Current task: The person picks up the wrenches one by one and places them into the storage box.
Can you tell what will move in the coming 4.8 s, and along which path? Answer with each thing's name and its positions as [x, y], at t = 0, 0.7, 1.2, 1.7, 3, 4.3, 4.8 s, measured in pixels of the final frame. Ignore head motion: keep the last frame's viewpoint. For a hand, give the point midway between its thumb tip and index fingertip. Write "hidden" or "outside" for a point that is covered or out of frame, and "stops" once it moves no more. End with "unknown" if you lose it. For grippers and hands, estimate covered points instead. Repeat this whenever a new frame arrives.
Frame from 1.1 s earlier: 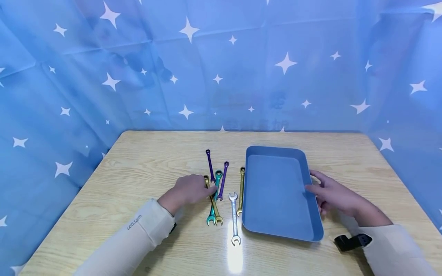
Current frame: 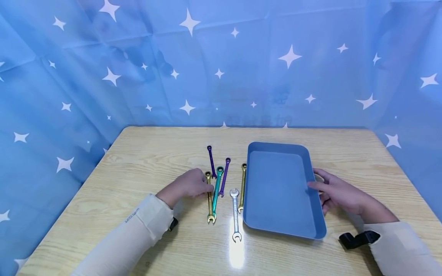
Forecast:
gold ratchet wrench: [210, 198] [209, 198] [209, 197] [206, 193] [228, 179] [254, 185] [258, 191]
left hand: [211, 192] [213, 193] [215, 191] [214, 189] [234, 173] [262, 181] [265, 186]

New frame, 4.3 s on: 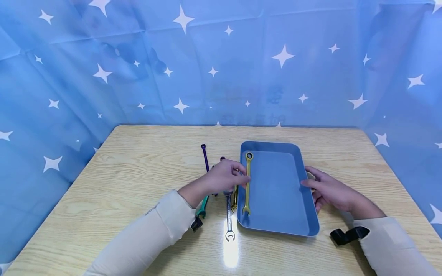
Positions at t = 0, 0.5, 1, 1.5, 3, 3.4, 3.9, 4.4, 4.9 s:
gold ratchet wrench: [248, 184] [252, 190] [254, 193] [251, 197] [254, 200] stops
gold ratchet wrench: [236, 191] [236, 191] [236, 191] [236, 191] [236, 191] [236, 191] [230, 190] [226, 193] [226, 192]
left hand: [255, 180] [259, 184] [259, 190] [258, 195] [244, 175] [240, 180] [240, 182] [235, 186] [232, 185]

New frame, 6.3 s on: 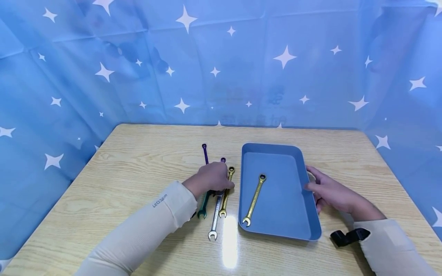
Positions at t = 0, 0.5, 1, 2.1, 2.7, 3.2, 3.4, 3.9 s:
gold ratchet wrench: [227, 192] [227, 192] [226, 192] [224, 193] [222, 188] [223, 186] [223, 184] [229, 178]
left hand: [231, 186] [234, 185] [232, 185] [228, 184] [227, 181] [230, 180] [230, 177] [237, 171]

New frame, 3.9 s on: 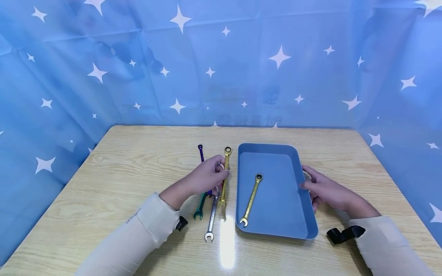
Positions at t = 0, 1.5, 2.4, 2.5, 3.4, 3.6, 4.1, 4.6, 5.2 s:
gold ratchet wrench: [225, 179] [258, 184] [264, 192] [264, 193] [265, 198] [264, 198] [262, 197] stops
left hand: [233, 171] [267, 178] [272, 189] [272, 190] [268, 196] [267, 198] [266, 194] [267, 189] [243, 172]

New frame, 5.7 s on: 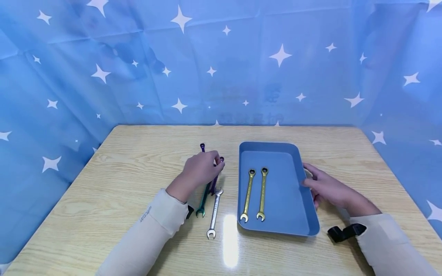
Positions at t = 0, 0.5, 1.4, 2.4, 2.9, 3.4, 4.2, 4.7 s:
dark purple ratchet wrench: [203, 150] [203, 150] [205, 159] [204, 163] [202, 163] [205, 161] [216, 155] [222, 158]
left hand: [226, 166] [211, 163] [208, 162] [208, 169] [207, 170] [209, 164] [222, 158] [230, 158]

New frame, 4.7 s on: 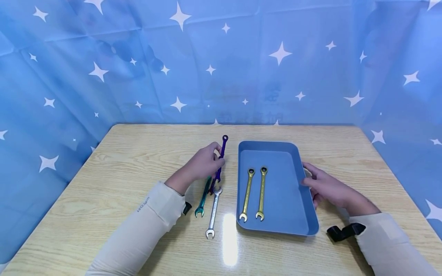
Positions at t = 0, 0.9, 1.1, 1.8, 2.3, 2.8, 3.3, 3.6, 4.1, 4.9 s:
dark purple ratchet wrench: [222, 158] [234, 161] [237, 163] [247, 174] [251, 180] [253, 183] [252, 188] [253, 190] stops
left hand: [229, 157] [242, 157] [245, 160] [256, 169] [259, 177] [259, 181] [259, 186] stops

